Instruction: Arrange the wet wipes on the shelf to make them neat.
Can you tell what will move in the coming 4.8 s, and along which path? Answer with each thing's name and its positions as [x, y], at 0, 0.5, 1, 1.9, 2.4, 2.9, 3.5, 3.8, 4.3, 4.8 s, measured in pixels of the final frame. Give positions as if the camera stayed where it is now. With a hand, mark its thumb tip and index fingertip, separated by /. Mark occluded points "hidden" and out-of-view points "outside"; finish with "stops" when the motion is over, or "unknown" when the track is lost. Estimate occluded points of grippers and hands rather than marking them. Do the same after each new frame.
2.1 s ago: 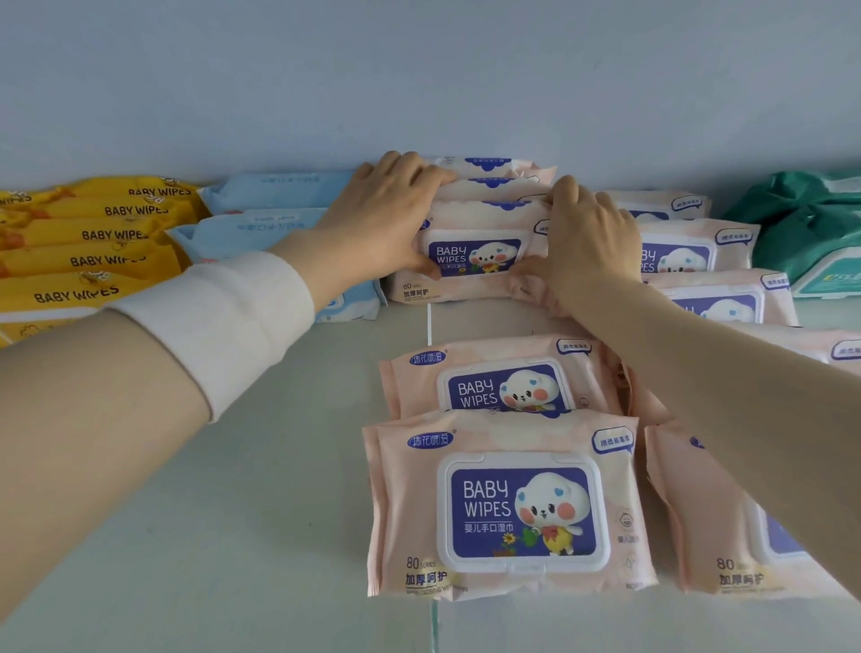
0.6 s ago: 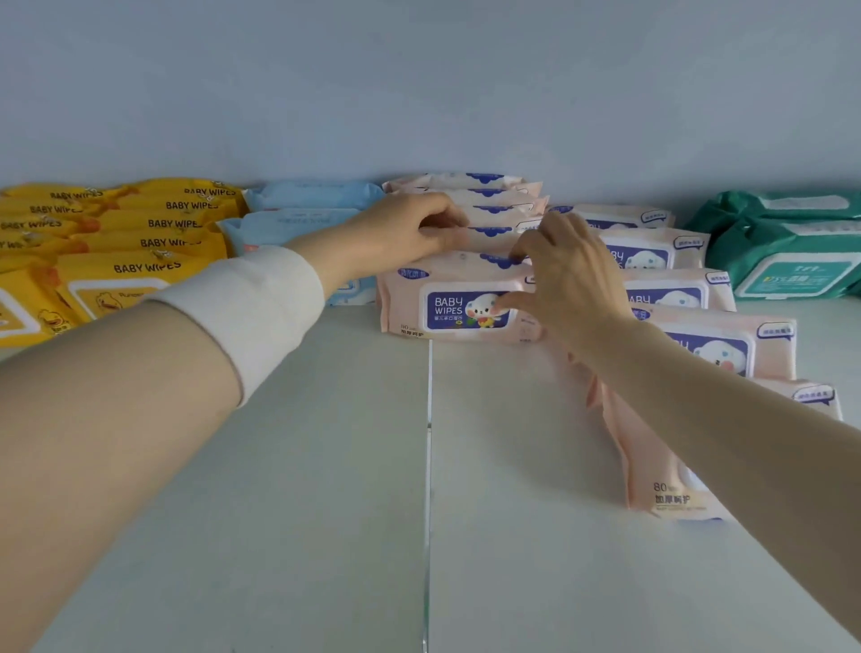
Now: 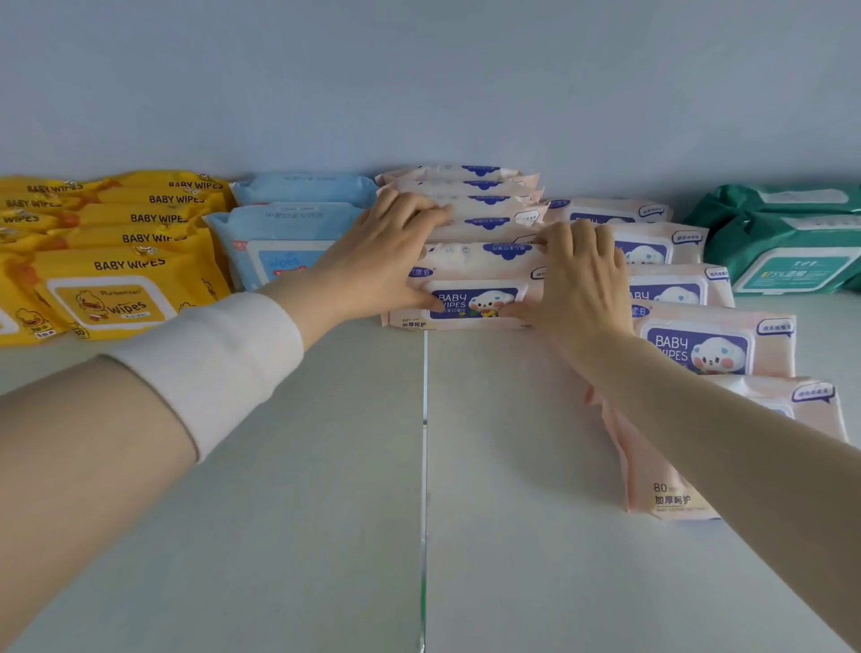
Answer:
pink baby wipes pack: [467, 296] [472, 293] [509, 300] stops
pink baby wipes pack: [474, 252] [497, 243] [548, 243] stops
pink baby wipes pack: [702, 346] [702, 346] [702, 346] [702, 346] [702, 346] [702, 346] [702, 346] [702, 346] [686, 348] [657, 302]
pink baby wipes pack: [670, 288] [670, 288] [670, 288] [670, 288] [670, 288] [670, 288] [670, 288] [670, 288] [749, 287] [808, 220]
pink baby wipes pack: [655, 246] [655, 246] [655, 246] [636, 242] [642, 227] [651, 219] [662, 215] [680, 220] [819, 195] [819, 195]
pink baby wipes pack: [612, 213] [612, 213] [612, 213] [619, 212] [652, 178] [647, 170] [662, 166] [684, 166] [776, 166] [776, 166]
left hand: [430, 307]/[438, 211] [478, 289]/[480, 198] [637, 244]/[613, 194] [601, 206]/[583, 206] [601, 191]/[604, 181] [595, 233]/[588, 165] [592, 236]/[589, 159] [607, 222]/[608, 159] [648, 301]/[609, 288] [647, 241]/[636, 218]
right hand: [498, 304]/[540, 236] [534, 283]/[557, 224] [751, 288]/[750, 252] [636, 258]/[645, 215] [632, 237]/[654, 191] [632, 229]/[660, 184] [646, 227]/[670, 177] [657, 222]/[681, 162] [726, 367]/[709, 310] [690, 307]/[713, 254]

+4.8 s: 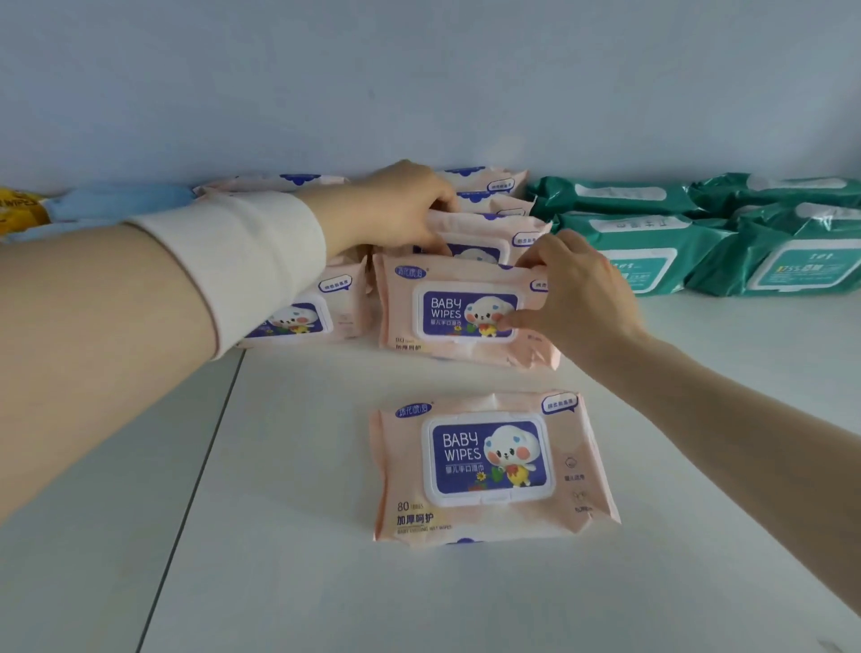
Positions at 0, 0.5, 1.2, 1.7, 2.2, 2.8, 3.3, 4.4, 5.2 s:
pink baby wipes pack: [303, 312] [303, 312] [303, 312] [303, 312] [303, 312] [303, 312] [303, 312] [260, 359] [260, 317]
pink baby wipes pack: [491, 464] [491, 464] [491, 464] [485, 447] [478, 312] [471, 294] [471, 304] [510, 296] [510, 296]
pink baby wipes pack: [468, 312] [458, 274] [461, 283] [463, 337] [485, 264] [480, 233] [473, 239] stops
pink baby wipes pack: [474, 240] [471, 212] [481, 221] [472, 219] stops
left hand: [455, 250]/[452, 225] [437, 285]/[453, 195] [462, 279]/[472, 190] [458, 464]/[446, 404] [447, 327]/[442, 253] [455, 279]/[457, 194] [461, 281]/[454, 192] [236, 334]/[263, 310] [225, 322]/[232, 245]
right hand: [491, 318]/[519, 261] [487, 292]/[524, 241] [506, 283]/[524, 225] [520, 463]/[540, 390] [506, 325]/[554, 269] [483, 295]/[513, 199] [482, 273]/[505, 195] [369, 380]/[360, 290] [307, 333]/[366, 292]

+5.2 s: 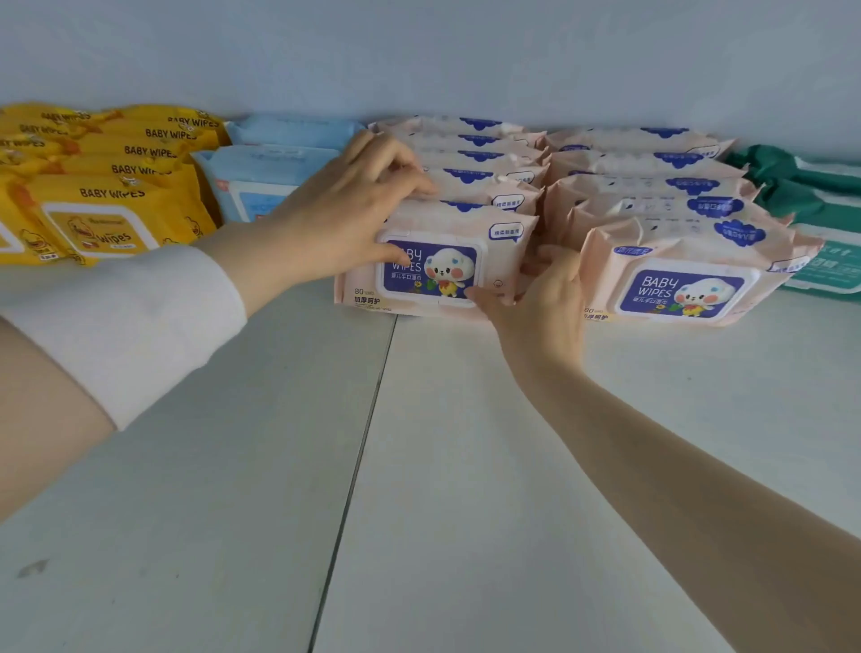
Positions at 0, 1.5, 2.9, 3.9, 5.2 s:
pink baby wipes pack: [433, 260] [435, 236] stops
pink baby wipes pack: [686, 280] [651, 285] [652, 304] stops
pink baby wipes pack: [679, 211] [700, 228] hidden [769, 296] [769, 296]
green alcohol wipes pack: [823, 249] [823, 249] [831, 249] [791, 239] [842, 259]
left hand: [399, 260]/[418, 182] [628, 266]/[627, 164] [823, 263]/[831, 179] [810, 228]/[798, 152] outside
right hand: [474, 283]/[537, 249] [685, 306]/[723, 295] outside [842, 282]/outside outside

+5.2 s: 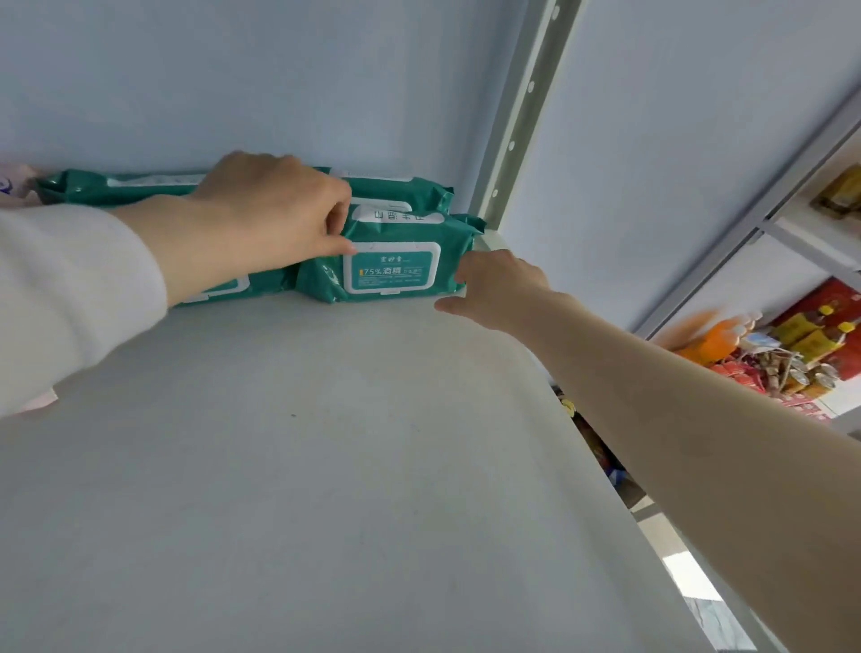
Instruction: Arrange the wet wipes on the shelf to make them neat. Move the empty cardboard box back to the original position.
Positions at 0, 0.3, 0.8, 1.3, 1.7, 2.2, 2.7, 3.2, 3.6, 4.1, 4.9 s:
green alcohol wipes pack: [390, 260] [385, 263] [382, 248] [382, 241] [377, 252] [377, 252] [377, 252] hidden hidden hidden hidden
left hand: [357, 250]/[327, 231] [359, 262]/[356, 184] [356, 245]/[350, 169] [353, 242]/[337, 187] [277, 321]/[258, 267] outside unknown
right hand: [434, 296]/[454, 273] [424, 270]/[465, 252] [417, 257]/[453, 241] [408, 251]/[447, 245] [430, 360]/[472, 326] outside unknown

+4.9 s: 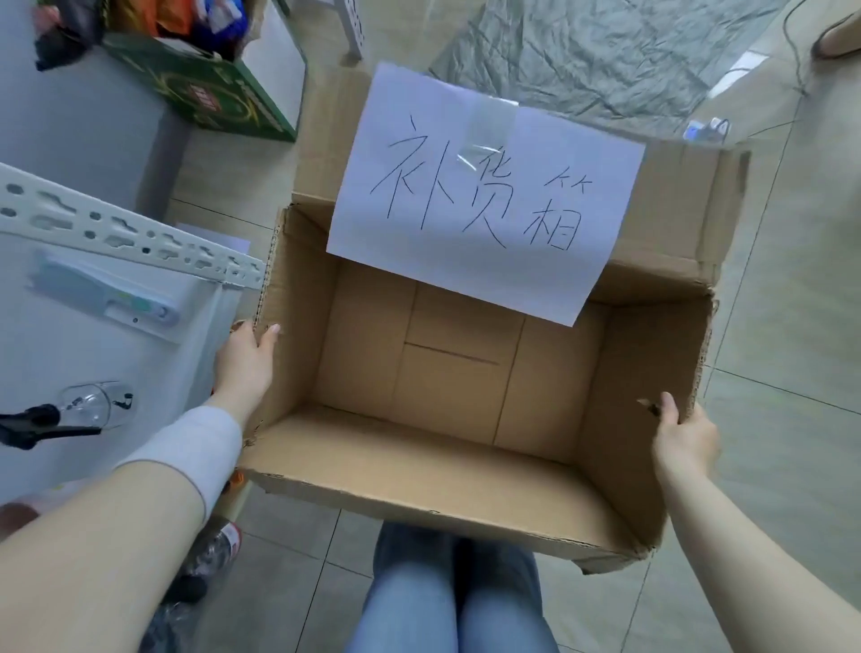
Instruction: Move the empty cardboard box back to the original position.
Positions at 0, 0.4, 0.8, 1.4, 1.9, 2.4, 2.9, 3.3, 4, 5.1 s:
open cardboard box with paper label: [464, 357] [481, 486] outside outside outside outside outside outside outside outside
left hand: [273, 324]/[262, 333] [156, 490]/[141, 496] outside outside unknown
right hand: [673, 395]/[669, 407] [801, 463]/[785, 460] outside outside outside outside outside outside outside outside

